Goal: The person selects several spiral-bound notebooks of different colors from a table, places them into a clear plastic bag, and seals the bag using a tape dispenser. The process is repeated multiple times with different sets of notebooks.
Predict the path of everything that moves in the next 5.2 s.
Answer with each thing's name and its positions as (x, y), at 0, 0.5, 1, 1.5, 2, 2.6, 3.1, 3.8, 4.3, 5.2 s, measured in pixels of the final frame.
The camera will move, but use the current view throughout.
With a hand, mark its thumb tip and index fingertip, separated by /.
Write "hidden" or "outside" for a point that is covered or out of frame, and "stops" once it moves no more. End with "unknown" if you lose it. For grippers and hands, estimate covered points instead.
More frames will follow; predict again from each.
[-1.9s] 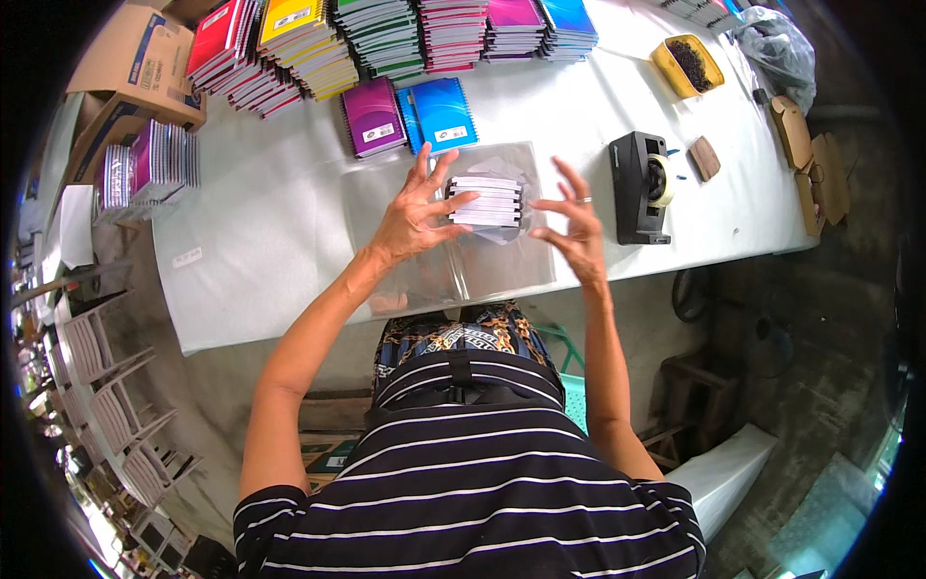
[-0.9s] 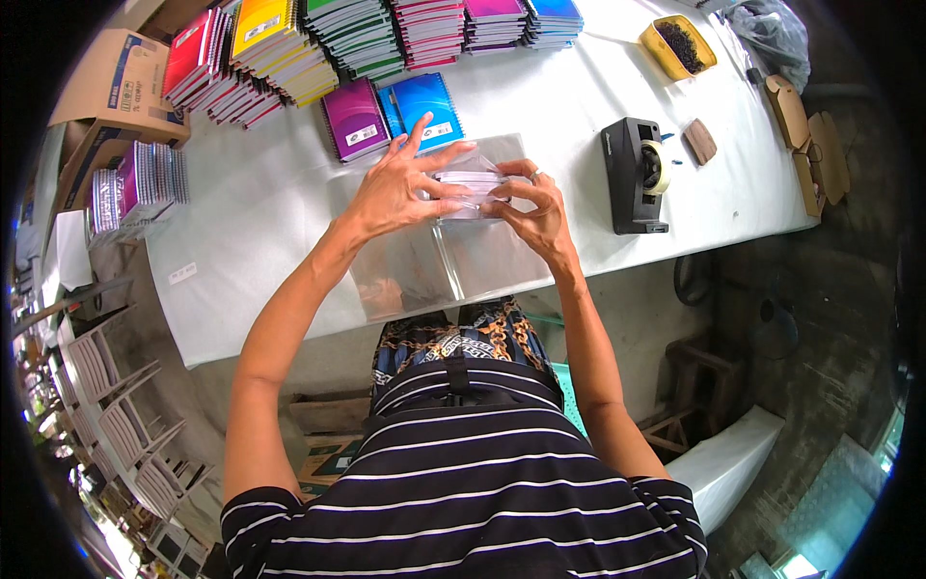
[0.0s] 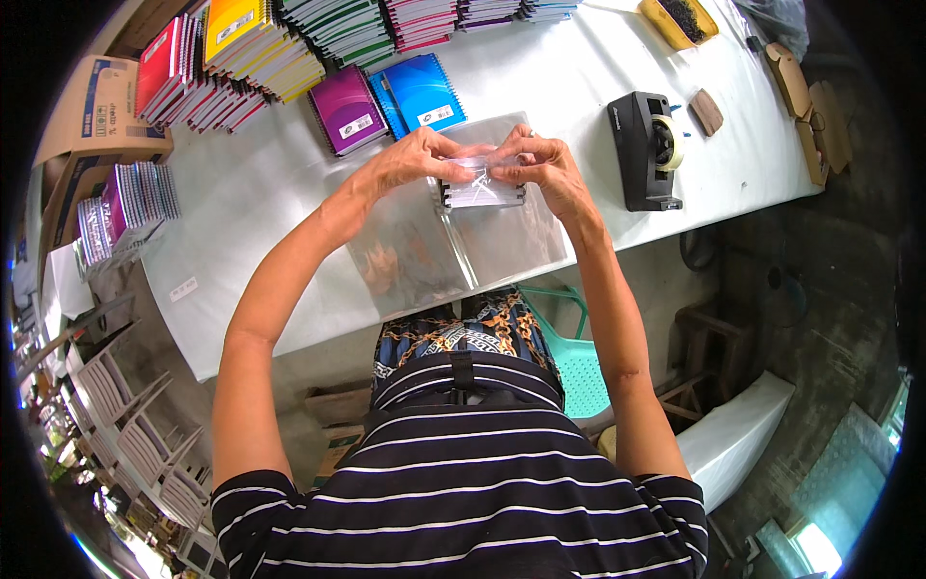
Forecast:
plastic-wrapped notebook pack with purple cover: (482, 182) (484, 186) (482, 188) (480, 184) (495, 184) (494, 188) (419, 228) (98, 194) stops
left hand: (469, 179)/(479, 164) (453, 215)/(494, 157) (449, 217)/(488, 173) (445, 213)/(486, 172) (458, 210)/(497, 171) (497, 198)/(507, 162) (326, 254)/(295, 220) (56, 251)/(67, 230) (73, 266)/(74, 252) (443, 79)/(477, 84)
right hand: (496, 179)/(492, 165) (502, 184)/(482, 177) (673, 191)/(670, 191) (657, 222)/(659, 222) (496, 210)/(495, 226) (486, 220)/(487, 235) (437, 217)/(448, 188) (93, 192)/(106, 166) (209, 232)/(205, 217) (501, 139)/(480, 129)

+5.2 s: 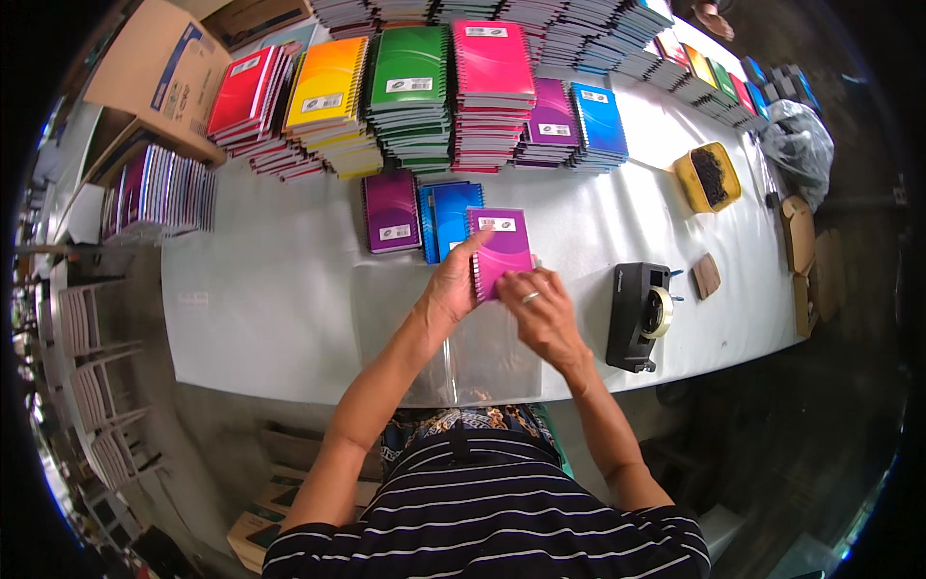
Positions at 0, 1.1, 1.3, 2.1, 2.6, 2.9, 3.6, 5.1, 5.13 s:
stack of assorted spiral notebooks: (501, 252) (343, 270) (336, 279) (282, 240) (297, 255) (323, 233) (369, 231) (312, 231) (309, 231)
left hand: (487, 228)/(512, 231) (319, 260)/(348, 253) (300, 261)/(348, 260) (249, 232)/(282, 219) (270, 239)/(303, 222) (286, 217)/(317, 209) (334, 213)/(364, 199) (279, 240)/(309, 225) (275, 241)/(305, 225)
right hand: (517, 291)/(504, 284) (405, 214)/(429, 191) (389, 218)/(378, 197) (243, 112)/(221, 112) (329, 128)/(307, 110) (326, 121)/(303, 114) (446, 102)/(418, 79) (258, 131)/(245, 90) (261, 129)/(245, 93)

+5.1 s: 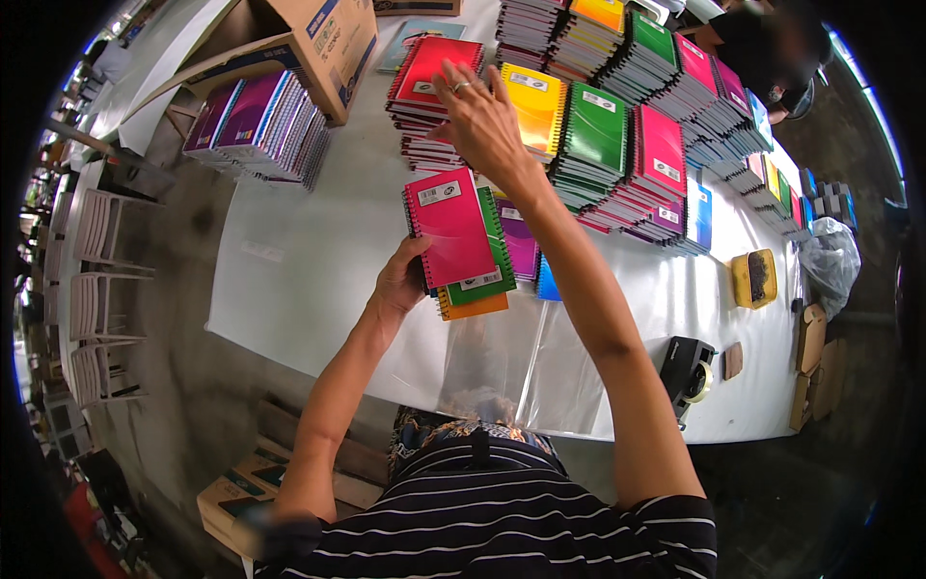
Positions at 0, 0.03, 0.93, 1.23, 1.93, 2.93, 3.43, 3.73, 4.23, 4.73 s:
stack of assorted spiral notebooks: (456, 236) (452, 235) (468, 261) (478, 279) (531, 260) (555, 322) (554, 322) (571, 345) (561, 361) (550, 352)
left hand: (423, 234)/(447, 228) (419, 233)/(442, 227) (434, 254)/(467, 251) (443, 274)/(468, 270) (503, 247)/(523, 247) (535, 280)/(560, 306) (530, 288)/(554, 305) (538, 313)/(561, 319) (543, 388)/(540, 302) (538, 373)/(527, 301)
right hand: (438, 119)/(444, 73) (438, 118)/(439, 76) (505, 304)/(492, 289) (572, 267)/(594, 260) (666, 196)/(670, 180) (665, 237)/(667, 228) (737, 235)/(741, 228) (586, 327)/(591, 278) (548, 391)/(583, 342) (537, 384)/(578, 330)

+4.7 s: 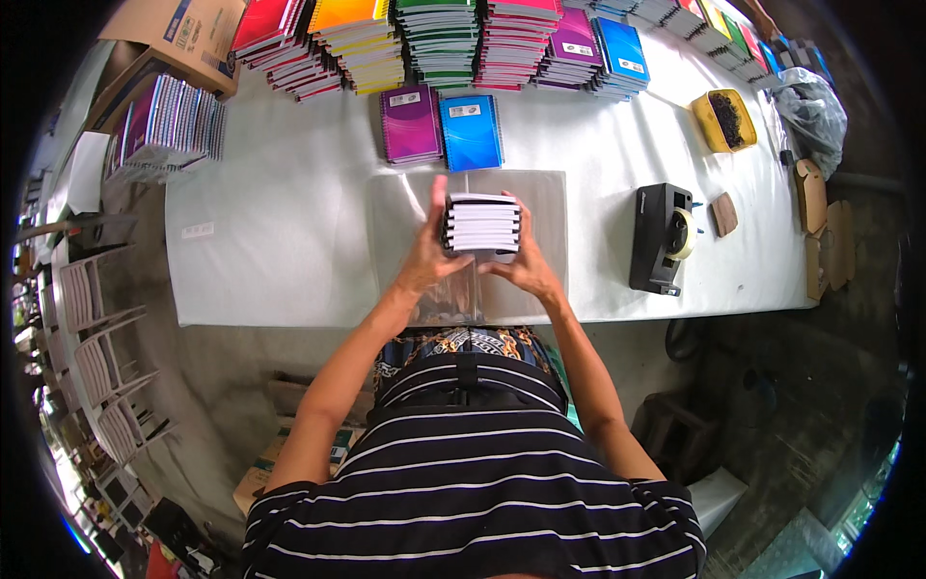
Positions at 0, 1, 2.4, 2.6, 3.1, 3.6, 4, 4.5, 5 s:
clear plastic wrapping sheet: (470, 268) (470, 268) (469, 251) (471, 250) (468, 252) (456, 252) stops
left hand: (475, 255)/(435, 178) (451, 243)/(433, 209) (419, 235)/(414, 214) (424, 232)/(415, 209) (472, 236)/(439, 195) (466, 242)/(436, 202) (461, 242)/(431, 204) stops
right hand: (478, 267)/(509, 196) (475, 245)/(491, 198) (569, 255)/(580, 255) (572, 256)/(577, 253) (475, 264)/(478, 260) (500, 285)/(488, 277) (483, 191)/(481, 177) (464, 169)/(468, 168) (468, 162)/(470, 160)

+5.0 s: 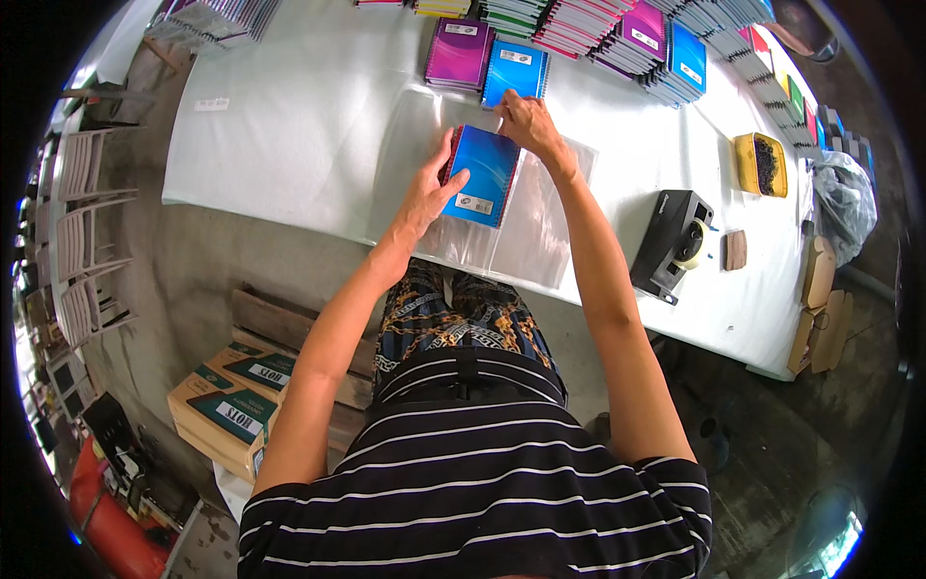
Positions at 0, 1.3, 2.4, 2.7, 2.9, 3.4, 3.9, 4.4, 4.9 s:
clear plastic wrapping sheet: (460, 182) (458, 181) (475, 180) (460, 180) (466, 184) (472, 195) (478, 184) stops
left hand: (473, 172)/(450, 132) (422, 248)/(429, 198) (464, 169)/(454, 150) (415, 147)/(406, 121) (445, 148)/(445, 83) (451, 177)/(518, 178) (435, 182)/(511, 174) (462, 169)/(495, 175) (462, 180)/(498, 172)
right hand: (503, 106)/(506, 105) (468, 202)/(470, 198) (460, 196)/(473, 201) (462, 196)/(473, 202) (461, 201)/(470, 200) (460, 203)/(463, 199) (453, 196)/(456, 194) (459, 200)/(464, 196) (509, 224)/(484, 198)

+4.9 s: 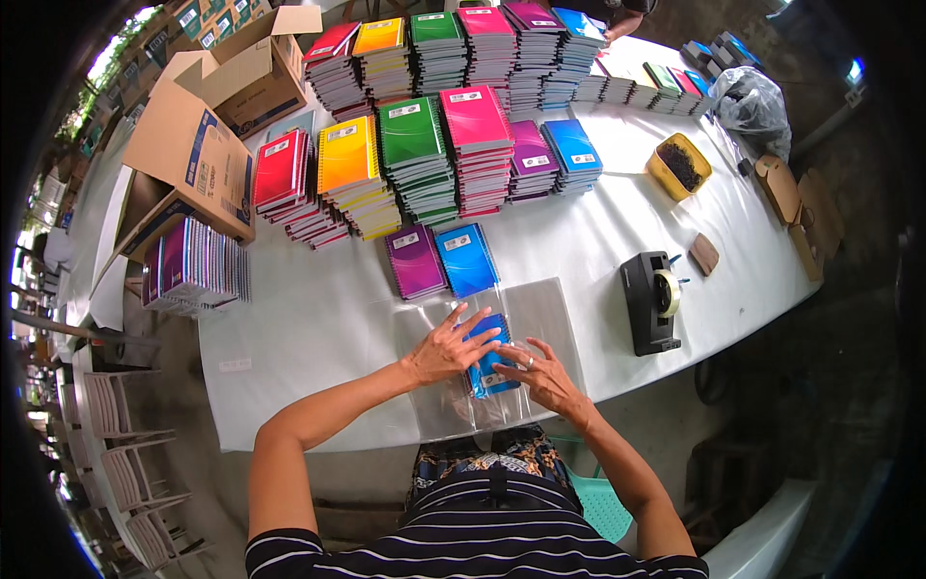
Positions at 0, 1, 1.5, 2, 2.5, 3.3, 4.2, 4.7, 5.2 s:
left hand: (473, 362)/(496, 343) (486, 355)/(507, 321) (478, 351)/(499, 280) unknown
right hand: (525, 375)/(497, 367) (527, 383)/(490, 374) (678, 332)/(680, 327) (677, 352)/(671, 352) (517, 363)/(527, 353) (493, 360)/(519, 336) (535, 371)/(520, 353) (534, 365)/(529, 359) (508, 393)/(504, 359)

